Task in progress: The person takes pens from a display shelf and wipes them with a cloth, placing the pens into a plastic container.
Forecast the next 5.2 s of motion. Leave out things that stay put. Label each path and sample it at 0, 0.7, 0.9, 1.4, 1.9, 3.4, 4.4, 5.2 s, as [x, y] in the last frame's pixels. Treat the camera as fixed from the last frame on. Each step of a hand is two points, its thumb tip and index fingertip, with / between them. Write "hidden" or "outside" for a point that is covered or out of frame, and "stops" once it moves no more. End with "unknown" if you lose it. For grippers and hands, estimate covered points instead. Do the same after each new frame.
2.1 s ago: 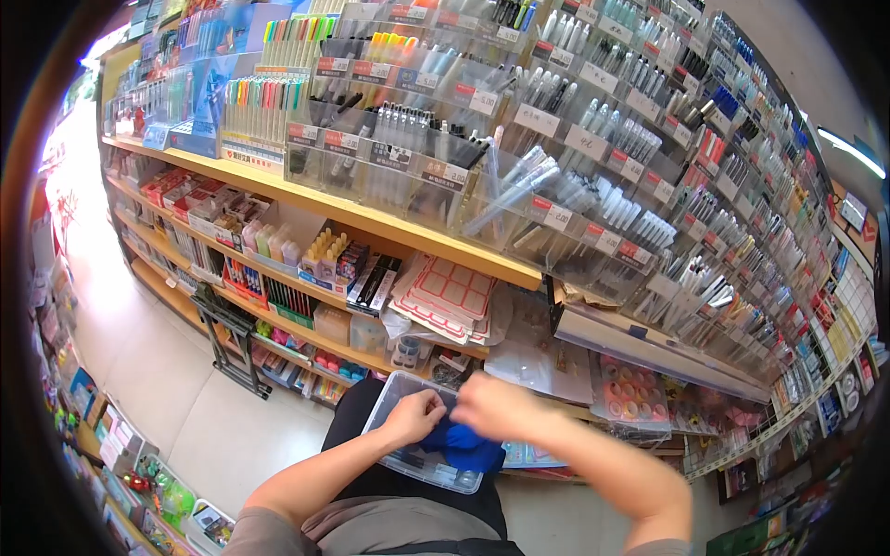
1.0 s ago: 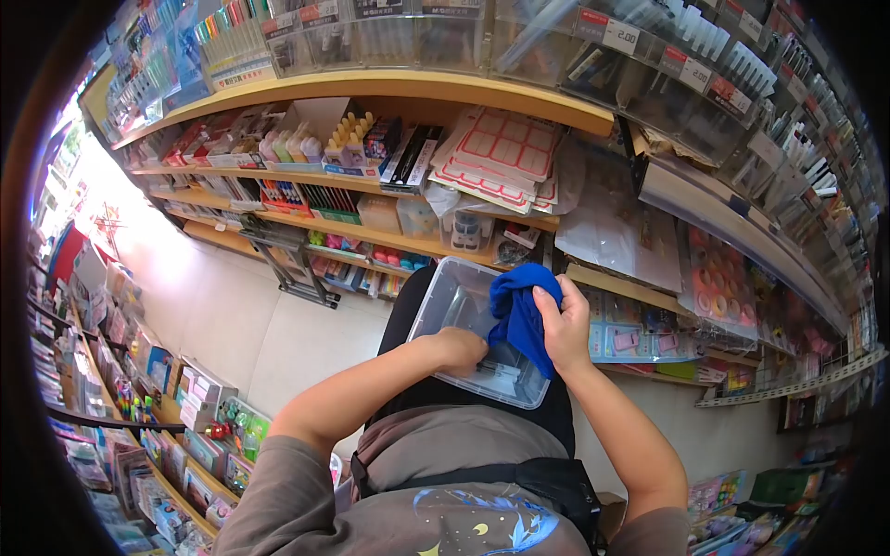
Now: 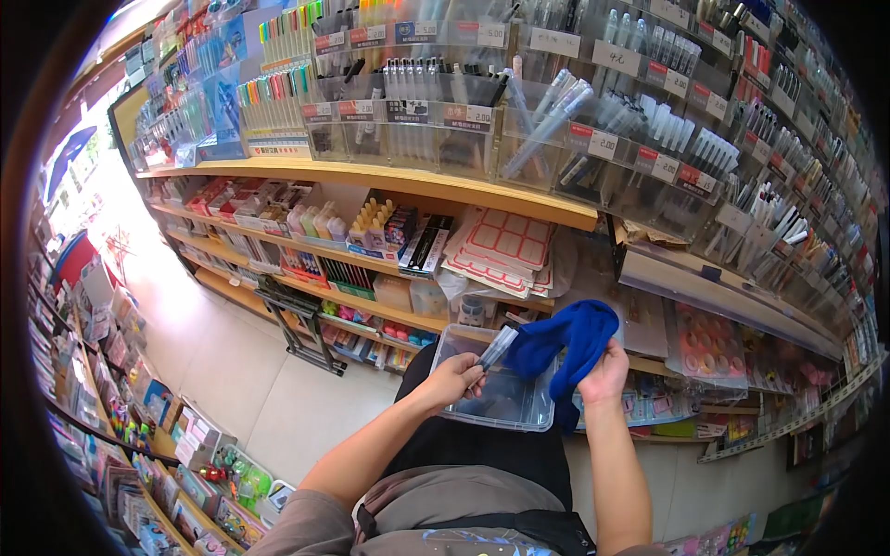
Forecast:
blue cloth: [570, 339] [516, 358] [513, 355] [513, 374] [510, 365] [539, 402] [527, 399] [528, 397]
small bunch of white-capped pens: [492, 352] [497, 375] [495, 376] [497, 352] [509, 365] [493, 338] [591, 309] [678, 93]
left hand: [484, 369]/[484, 377] [490, 386]/[487, 389] [489, 387]/[485, 392] [489, 371]/[493, 373] [499, 385]/[500, 387] [491, 332]/[501, 330] [513, 398]/[515, 389] [515, 405]/[516, 397]
right hand: [604, 331]/[591, 317] [523, 352]/[519, 346] [527, 351]/[523, 344] [515, 355]/[513, 345] [522, 347]/[513, 341] [484, 386]/[481, 366] [618, 288]/[618, 284] [675, 84]/[687, 98]

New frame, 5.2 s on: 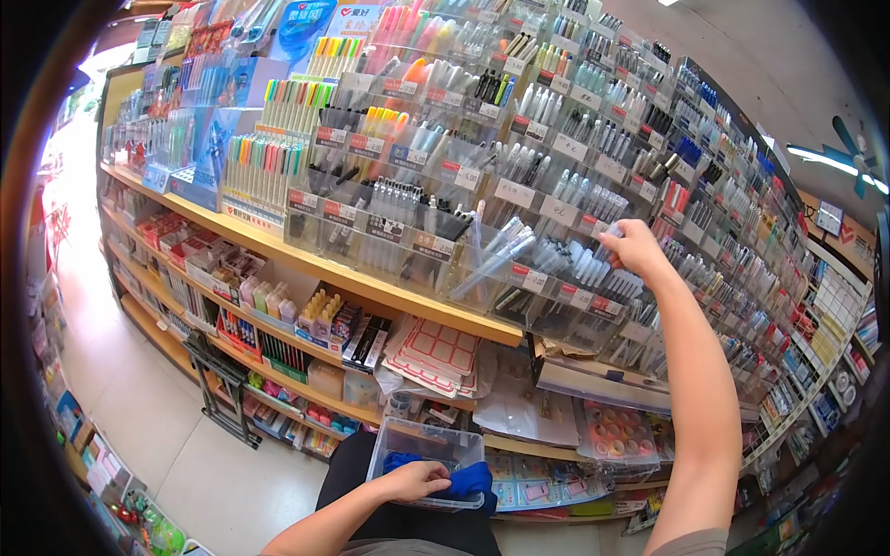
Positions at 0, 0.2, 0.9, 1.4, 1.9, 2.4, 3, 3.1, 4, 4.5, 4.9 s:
small bunch of white-capped pens: [601, 247] [592, 252] [588, 265] hidden hidden hidden hidden hidden hidden hidden hidden
right hand: [600, 234]/[608, 244] [596, 243]/[605, 249] [606, 254]/[601, 247] [582, 248]/[570, 239] [569, 253]/[563, 235] [544, 238]/[543, 233] [542, 240]/[540, 234] [540, 240]/[539, 233] [547, 237]/[540, 229] [535, 235]/[528, 222] [539, 238]/[535, 225]

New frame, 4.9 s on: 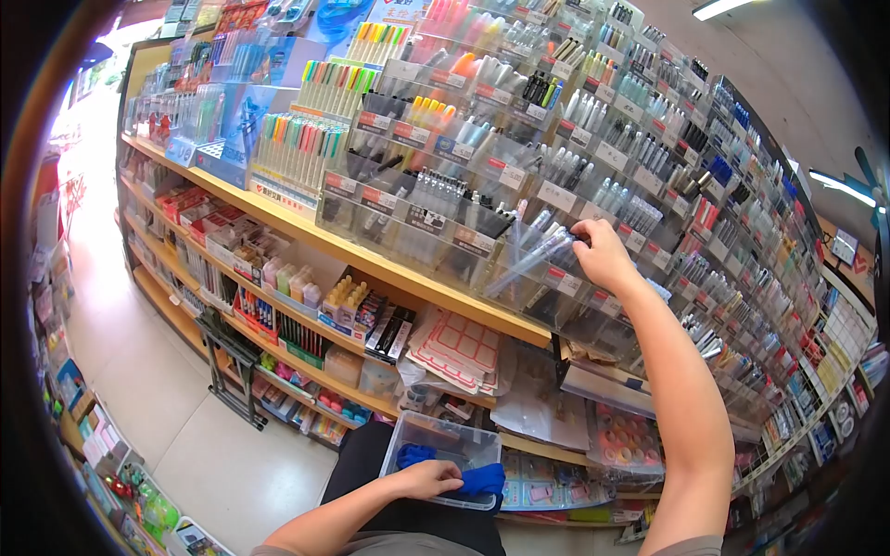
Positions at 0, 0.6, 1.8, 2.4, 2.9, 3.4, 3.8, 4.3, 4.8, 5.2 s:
bunch of black, white and gold pens: [560, 274] [561, 274] [555, 268] [555, 271] [557, 272] [560, 269] [563, 264] [578, 242] [622, 212] [614, 242]
left hand: [461, 484]/[459, 478] [454, 467]/[450, 458] [447, 480]/[442, 470] [449, 482]/[443, 473] [449, 481]/[444, 471] [450, 482]/[444, 472] [450, 481]/[445, 472] [451, 483]/[445, 473] [452, 483]/[446, 473] [446, 460]/[445, 456]
right hand: [578, 242]/[574, 230] [573, 243]/[572, 231] [557, 233]/[570, 235] [563, 227]/[576, 234] [565, 231]/[570, 232] [565, 223]/[566, 233] [565, 219]/[581, 228] [603, 192]/[607, 201] [656, 168]/[657, 178] [666, 196]/[660, 209]

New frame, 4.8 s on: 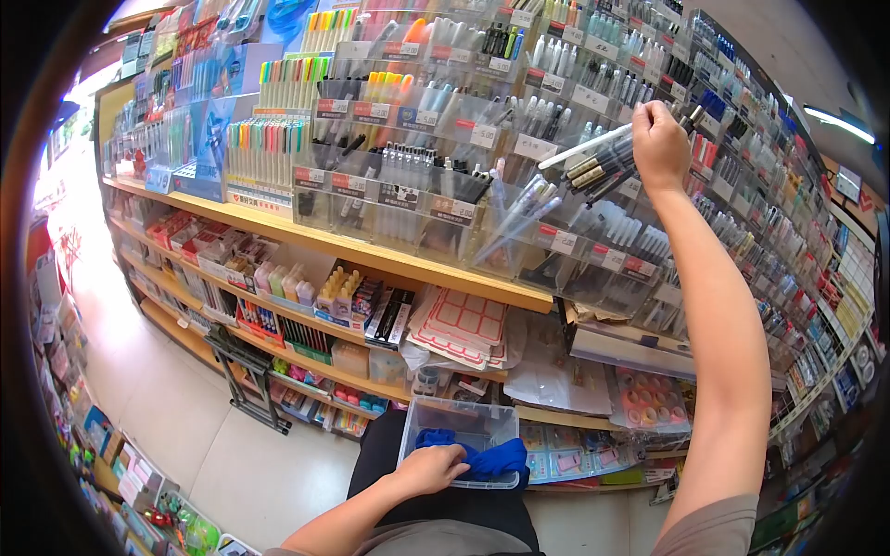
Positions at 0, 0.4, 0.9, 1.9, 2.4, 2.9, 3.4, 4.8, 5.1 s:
blue cloth: [485, 459] [485, 458] [483, 461] [483, 461] [488, 462] [508, 443] [579, 434] [574, 440] [524, 444]
clear plastic container: [460, 442] [462, 442] [473, 445] [473, 445] [473, 445] [473, 445] [473, 445] [454, 467] [459, 465]
bunch of black, white and gold pens: [609, 156] [604, 190] [467, 437] [465, 424] [469, 415] [448, 415] [465, 472] [463, 485] [463, 485]
left hand: [467, 467]/[461, 457] [458, 444]/[458, 439] [442, 421]/[443, 413] [451, 444]/[446, 429] [459, 437]/[453, 423] [445, 437]/[445, 422] [445, 477]/[450, 458] [457, 518]/[474, 507] [478, 522]/[480, 498]
right hand: [639, 103]/[643, 114] [653, 129]/[649, 146] [485, 398]/[491, 403] [493, 407]/[499, 401] [474, 446]/[482, 433] [503, 413]/[491, 411] [584, 413]/[565, 407] [569, 415]/[550, 415] [511, 425]/[497, 427]

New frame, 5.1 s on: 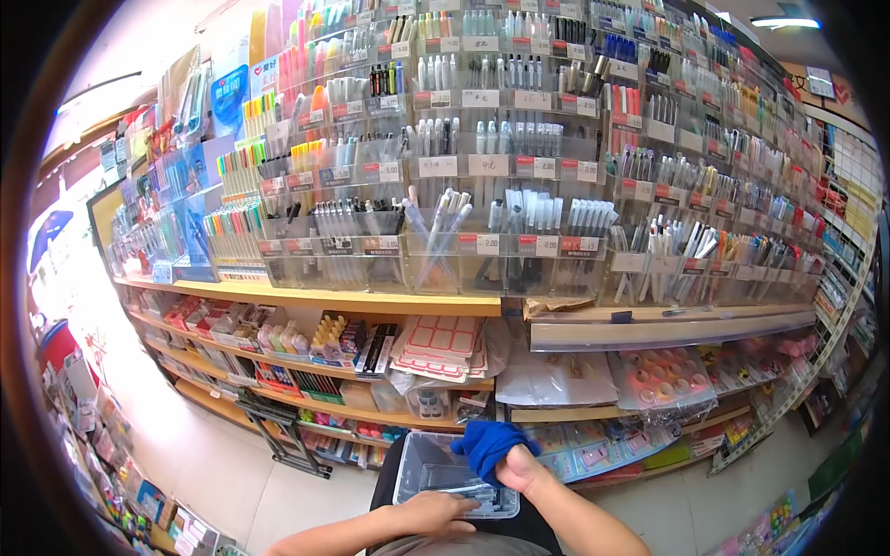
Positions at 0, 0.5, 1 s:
left hand: [472, 527]/[477, 505] [474, 243]/[480, 227] [521, 210]/[520, 205]

